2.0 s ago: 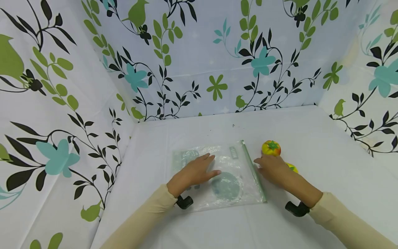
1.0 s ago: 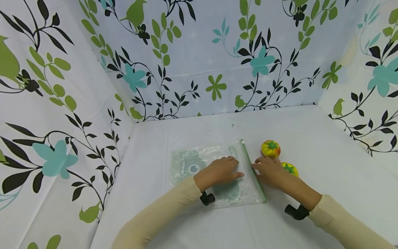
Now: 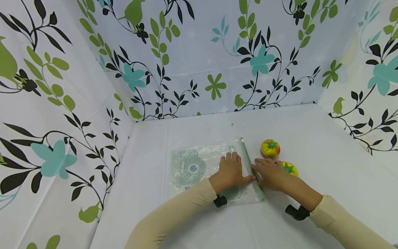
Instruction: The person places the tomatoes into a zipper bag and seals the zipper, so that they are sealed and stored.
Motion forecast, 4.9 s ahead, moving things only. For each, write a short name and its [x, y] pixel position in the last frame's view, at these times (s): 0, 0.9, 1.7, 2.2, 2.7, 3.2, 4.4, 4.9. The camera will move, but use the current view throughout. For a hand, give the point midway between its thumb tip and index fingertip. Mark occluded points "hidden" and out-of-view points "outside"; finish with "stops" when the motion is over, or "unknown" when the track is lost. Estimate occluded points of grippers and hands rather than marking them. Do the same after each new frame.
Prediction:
left hand: [242, 168] [231, 165] [220, 167] stops
right hand: [250, 175] [249, 177] [248, 176] [248, 176] [249, 170] [272, 161] [286, 173] [286, 173]

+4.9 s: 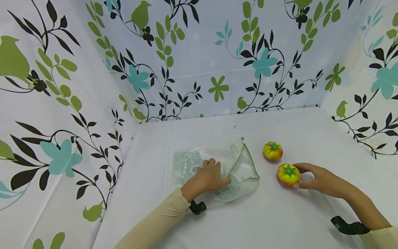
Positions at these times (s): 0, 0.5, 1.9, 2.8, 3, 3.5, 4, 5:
yellow-red tomato: [289, 175] [278, 169] [247, 165] [236, 162] [235, 161] [231, 159] [226, 153] [227, 153]
right hand: [289, 175] [279, 169] [247, 165] [239, 164] [238, 166] [233, 165] [232, 163] [246, 152]

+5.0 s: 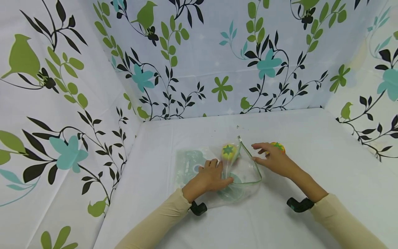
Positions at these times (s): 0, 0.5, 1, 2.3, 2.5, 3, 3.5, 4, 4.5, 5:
yellow-red tomato: [277, 151] [277, 151] [275, 152] [275, 152] [275, 152] [266, 154] [257, 159] [250, 166] [245, 172] [242, 173]
right hand: [249, 153] [268, 143] [275, 149] [276, 153] [275, 153] [267, 155] [257, 160] [251, 166] [246, 171] [243, 173]

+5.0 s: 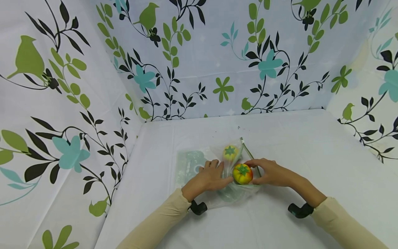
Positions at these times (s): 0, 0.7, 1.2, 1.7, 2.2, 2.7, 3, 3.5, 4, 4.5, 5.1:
clear zipper bag with green print: [216, 177] [216, 177] [217, 177] [216, 178] [216, 178] [215, 178] [216, 179] [217, 184] [220, 189] [219, 192] [223, 194]
yellow-red tomato: [231, 154] [231, 154] [231, 154] [231, 154] [231, 154] [231, 154] [232, 153] [230, 157] [226, 160] [223, 165] [223, 166]
left hand: [224, 168] [225, 168] [226, 166] [228, 144] [235, 139] [234, 141] [234, 141] [229, 142] [218, 141] [212, 145] [205, 147]
right hand: [244, 173] [250, 172] [261, 184] [250, 203] [249, 198] [248, 196] [248, 196] [255, 194] [263, 188] [262, 185] [269, 182]

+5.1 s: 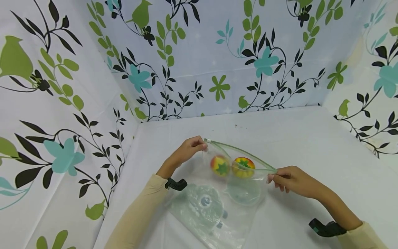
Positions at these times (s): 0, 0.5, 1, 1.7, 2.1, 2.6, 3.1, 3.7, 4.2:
yellow-red tomato: [243, 167] [240, 175] [240, 174] stops
right hand: [267, 181] [264, 179] [268, 175] [267, 169] [265, 164] [255, 158] [225, 152] [204, 148] [201, 149]

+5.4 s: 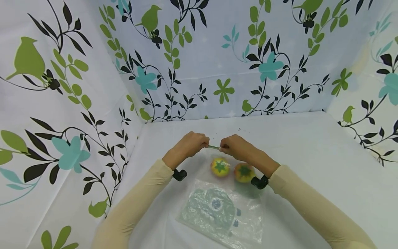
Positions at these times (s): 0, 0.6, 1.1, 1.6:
yellow-red tomato: [244, 173] [244, 172] [241, 167] [240, 165]
right hand: [218, 151] [239, 155] [257, 155] [263, 153]

